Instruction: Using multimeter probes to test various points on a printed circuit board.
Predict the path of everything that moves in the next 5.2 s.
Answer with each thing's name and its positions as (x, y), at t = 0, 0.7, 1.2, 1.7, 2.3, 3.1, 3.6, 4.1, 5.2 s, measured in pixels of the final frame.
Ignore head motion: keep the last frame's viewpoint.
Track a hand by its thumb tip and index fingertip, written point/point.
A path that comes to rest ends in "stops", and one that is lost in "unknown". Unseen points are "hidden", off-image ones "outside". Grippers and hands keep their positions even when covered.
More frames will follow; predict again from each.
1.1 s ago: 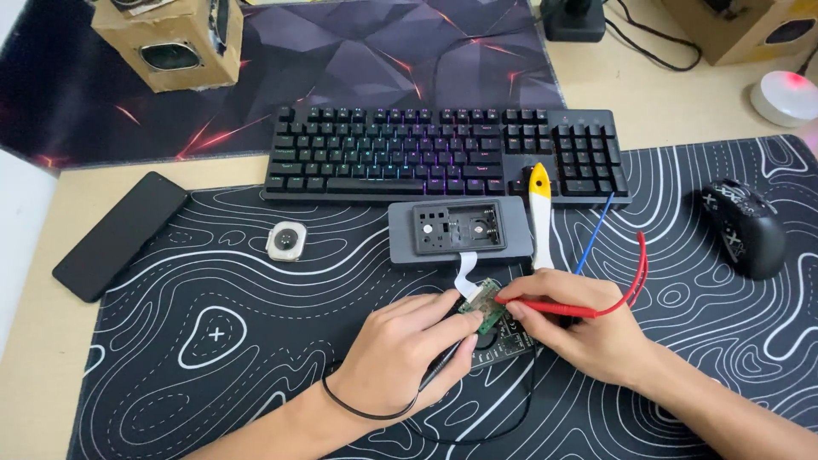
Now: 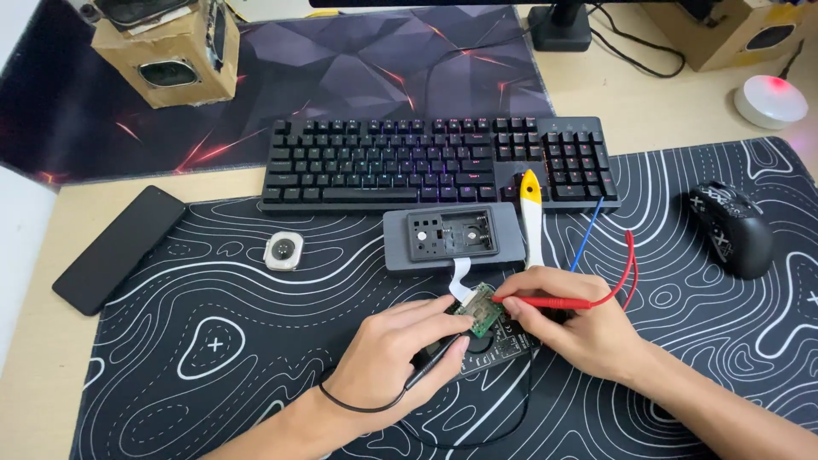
black multimeter probe: (431, 363) (430, 348) (428, 340) (439, 351) (427, 345) stops
left hand: (465, 345)/(471, 325) (459, 338)/(469, 315) (462, 326)/(475, 311) (468, 341)/(475, 321) (461, 325)/(470, 318) (461, 334)/(465, 313) stops

